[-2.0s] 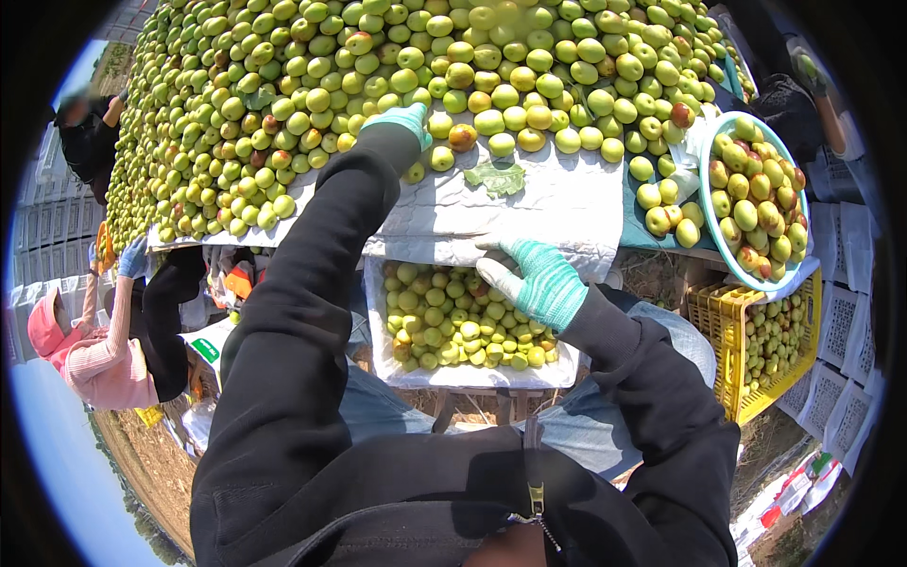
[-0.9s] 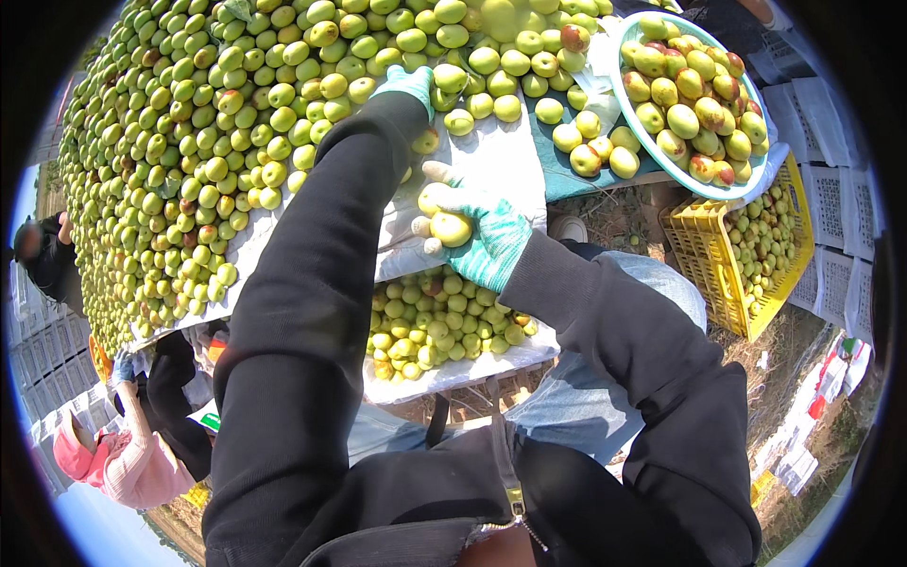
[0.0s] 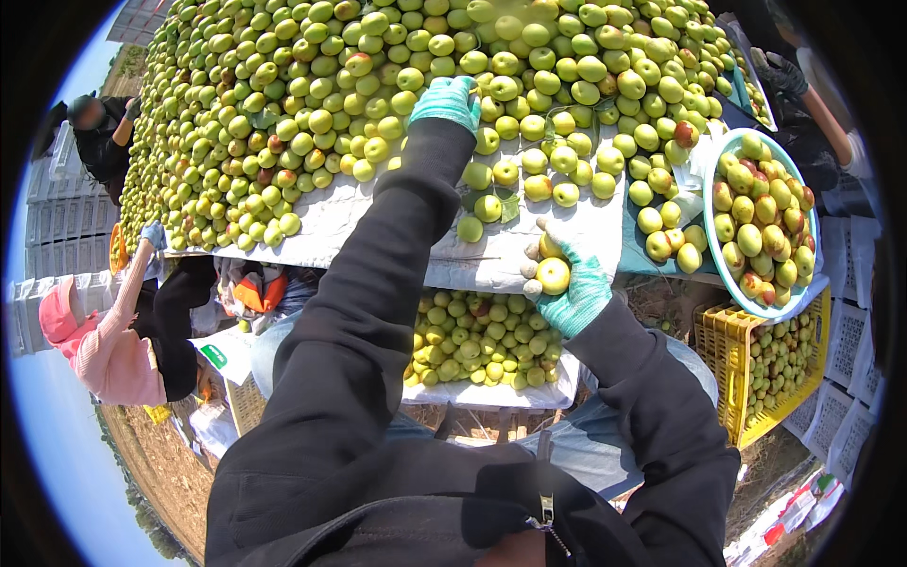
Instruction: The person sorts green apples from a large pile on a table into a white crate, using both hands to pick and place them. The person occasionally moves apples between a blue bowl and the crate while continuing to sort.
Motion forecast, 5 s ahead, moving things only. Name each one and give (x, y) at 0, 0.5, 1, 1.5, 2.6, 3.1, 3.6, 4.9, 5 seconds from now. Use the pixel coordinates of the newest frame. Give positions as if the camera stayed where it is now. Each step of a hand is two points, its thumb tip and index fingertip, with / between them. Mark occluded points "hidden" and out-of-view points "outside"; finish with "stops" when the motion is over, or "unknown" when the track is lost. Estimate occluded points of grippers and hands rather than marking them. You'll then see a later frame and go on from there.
pair of yellow-green apples: (551, 266) (542, 269) (532, 274) (515, 286) (494, 336) (506, 347) hidden hidden hidden
small dark red apple: hidden hidden (384, 66) (199, 364) hidden hidden hidden hidden hidden
pair of green apples: hidden hidden hidden hidden (387, 290) (417, 338) hidden hidden hidden
left hand: (494, 103)/(488, 80) (466, 88)/(447, 91) (400, 78)/(371, 53) (209, 346)/(196, 341) (403, 303)/(390, 268) (418, 357)/(424, 329) (403, 339)/(401, 328) (304, 104)/(293, 109) (300, 92)/(284, 86)
right hand: (552, 229)/(538, 224) (540, 232)/(530, 228) (532, 237)/(520, 227) (507, 250)/(496, 240) (479, 318)/(471, 306) (496, 364)/(492, 337) (461, 335)/(463, 298) (459, 308)/(455, 281) (460, 309)/(455, 280)

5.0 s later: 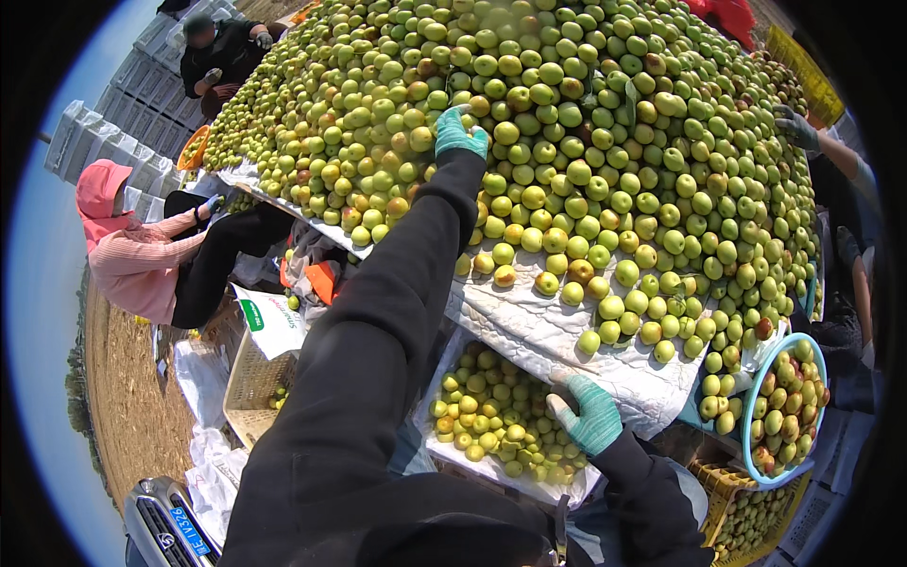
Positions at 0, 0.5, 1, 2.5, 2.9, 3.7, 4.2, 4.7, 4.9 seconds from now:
bunch of three yellow-green apples: hidden hidden (608, 225) (600, 407) (658, 347) (624, 364) (648, 366) (643, 377) (661, 368)
left hand: (482, 128)/(470, 111) (536, 93)/(526, 83) (626, 232)/(623, 211) (454, 257)/(457, 227) (549, 255)/(567, 236) (490, 219)/(472, 202) (641, 282)/(644, 256) (681, 311)/(678, 281) (672, 202)/(671, 176)
right hand: (553, 403)/(557, 377) (553, 405)/(558, 380) (622, 364)/(602, 343) (618, 352)/(615, 396) (662, 349)/(669, 329) (632, 348)/(624, 333) (687, 343)/(660, 329) (682, 343)/(658, 327) (700, 337)/(671, 334)

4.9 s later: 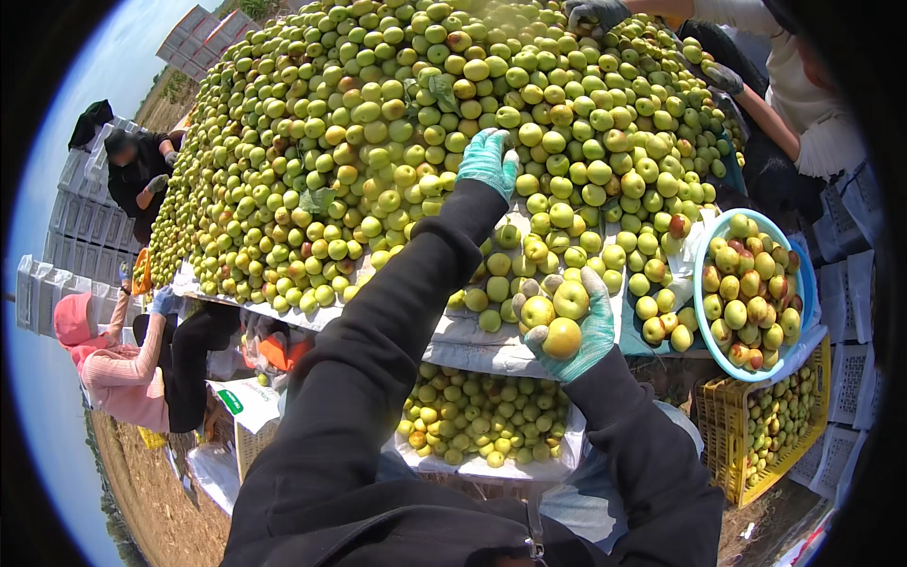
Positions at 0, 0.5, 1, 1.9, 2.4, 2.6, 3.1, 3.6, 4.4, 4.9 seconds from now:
bunch of three yellow-green apples: (558, 316) (543, 324) (552, 312) (529, 409) (512, 418) (510, 423) (785, 438) hidden hidden hidden
small yellow-green apple: hidden hidden hidden (400, 396) (420, 431) hidden hidden hidden hidden hidden
red and green apple: (679, 225) (679, 225) (679, 225) (679, 225) (679, 225) (679, 225) (679, 225) (679, 225) (661, 240) (474, 269)
left hand: (517, 155)/(507, 133) (503, 157)/(501, 108) (605, 151)/(610, 125) (409, 411)/(406, 388) (424, 441)/(423, 423) (437, 443)/(443, 434) (432, 424)/(437, 411) (445, 443)/(451, 431) (478, 424)/(494, 412) (487, 365)/(497, 371)
right hand: (589, 268)/(555, 279) (573, 274)/(539, 289) (587, 267)/(550, 270) (551, 366)/(507, 386) (525, 370)/(489, 400) (527, 376)/(482, 405) (813, 448)/(793, 423) (785, 353)/(777, 343) (653, 236)/(654, 227) (487, 276)/(471, 253)

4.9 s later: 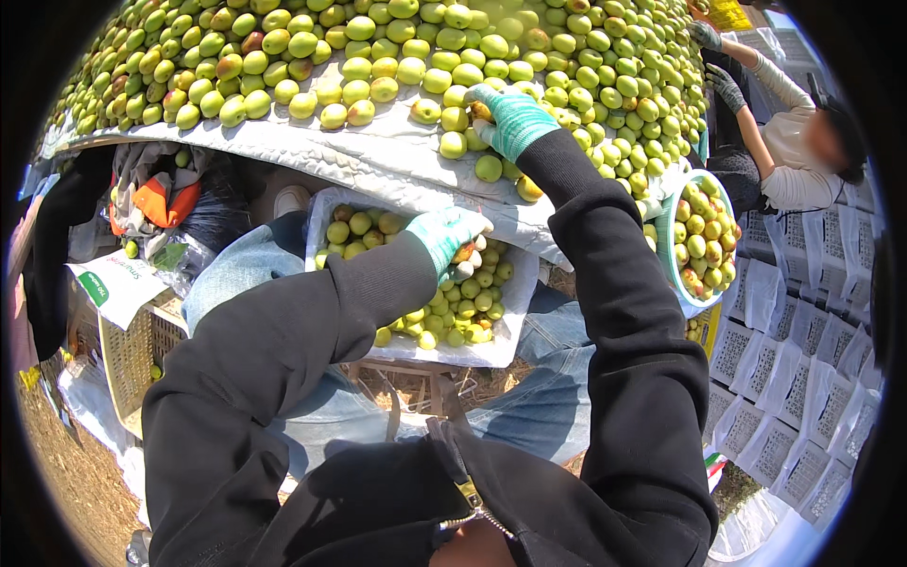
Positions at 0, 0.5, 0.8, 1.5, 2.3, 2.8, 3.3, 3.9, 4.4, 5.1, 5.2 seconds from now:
orange-blushed apple: (463, 252) (359, 230) (313, 222) (317, 264) hidden hidden hidden hidden hidden hidden hidden
bunch of large yellow-green apples: hidden hidden hidden hidden hidden hidden (453, 148) (430, 82) (416, 86) (440, 102) (437, 104)
apple with a large red patch: hidden hidden hidden hidden hidden hidden hidden hidden hidden (603, 22) (667, 64)
green apple: hidden hidden hidden hidden hidden hidden hidden hidden hidden (602, 66) (651, 105)
left hand: (485, 219)/(485, 229) (374, 143)/(367, 122) (336, 231)/(328, 211) (321, 284)/(317, 255) (368, 320)/(375, 303) (402, 259)/(403, 247) (450, 173)/(448, 161) (426, 36)/(434, 55) (407, 32)/(423, 45) (445, 52)/(453, 67) (445, 56)/(451, 71)
right hand: (482, 125)/(471, 95) (483, 128)/(491, 87) (400, 267)/(404, 252) (362, 304)/(340, 289) (413, 239)/(426, 213) (430, 79)/(438, 52) (385, 25)/outside outside outside (595, 24)/(585, 8) (649, 67)/(649, 48)

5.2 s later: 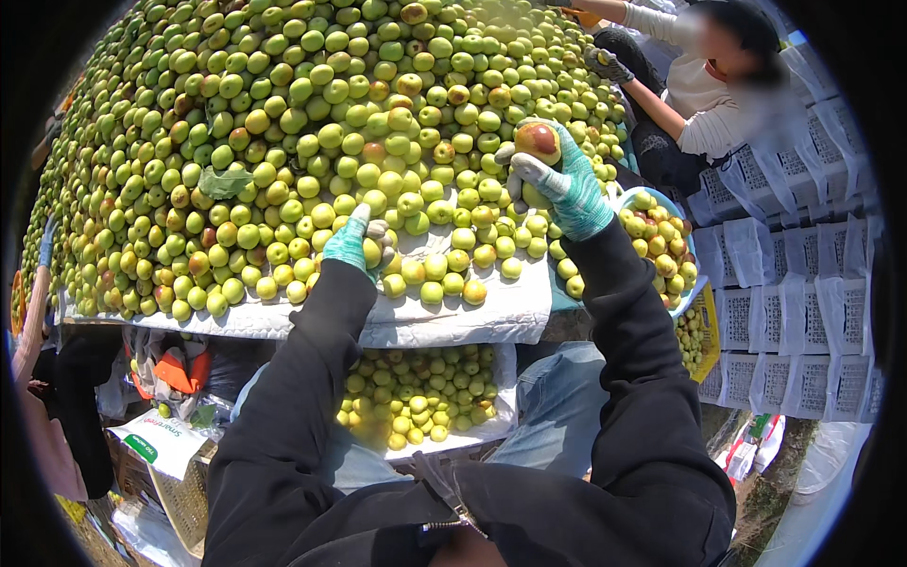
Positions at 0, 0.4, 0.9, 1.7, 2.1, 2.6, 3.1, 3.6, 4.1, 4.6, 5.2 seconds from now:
bunch of large yellow-green apples: (371, 252) hidden hidden (383, 264) (399, 262) (386, 278) (385, 279) (414, 279) (404, 292) (393, 284) (360, 311)
apple with a large red patch: (537, 142) (726, 258) (674, 269) hidden hidden hidden hidden hidden hidden hidden hidden
green apple: (536, 193) hidden hidden (721, 309) hidden hidden hidden hidden hidden hidden hidden
left hand: (362, 207)/(372, 217) (368, 253)/(365, 247) (347, 251)/(337, 249) (390, 254)/(382, 232) (391, 227)/(412, 219) (379, 243)/(388, 243) (374, 241)/(387, 242) (382, 229)/(438, 227) (361, 249)/(407, 236) (352, 247)/(397, 229) (312, 274)/(355, 255)
right hand: (518, 161)/(519, 130) (713, 256)/(726, 246) (667, 264)/(674, 267) (715, 297)/(718, 290) (517, 96)/(521, 79) (509, 85)/(519, 73) (433, 97)/(415, 72) (405, 252)/(429, 204) (433, 67)/(431, 57) (422, 67)/(433, 48) (231, 308)/(204, 263)

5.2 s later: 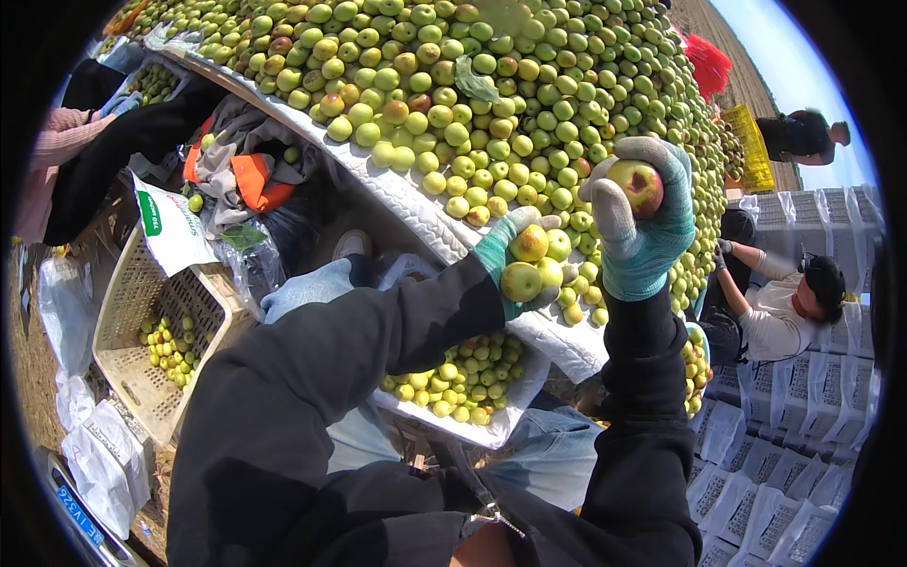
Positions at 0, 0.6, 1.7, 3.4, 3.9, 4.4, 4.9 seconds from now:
bunch of large yellow-green apples: (533, 262) (508, 257) (525, 216) (382, 243) (377, 239) (371, 249) (376, 262)
red-tinged yellow apple: hidden hidden (518, 20) (456, 314) (460, 312) (445, 326) hidden
left hand: (526, 207)/(560, 223) (488, 198)/(518, 209) (503, 165)/(531, 175) (372, 205)/(404, 216) (369, 204)/(398, 210) (371, 216)/(397, 216) (389, 243)/(412, 233)
right hand: (583, 180)/(626, 148) (563, 88)/(578, 82) (506, 30)/(519, 10) (429, 314)/(449, 295) (448, 287)/(449, 282) (438, 340)/(450, 312) (395, 328)/(414, 322)

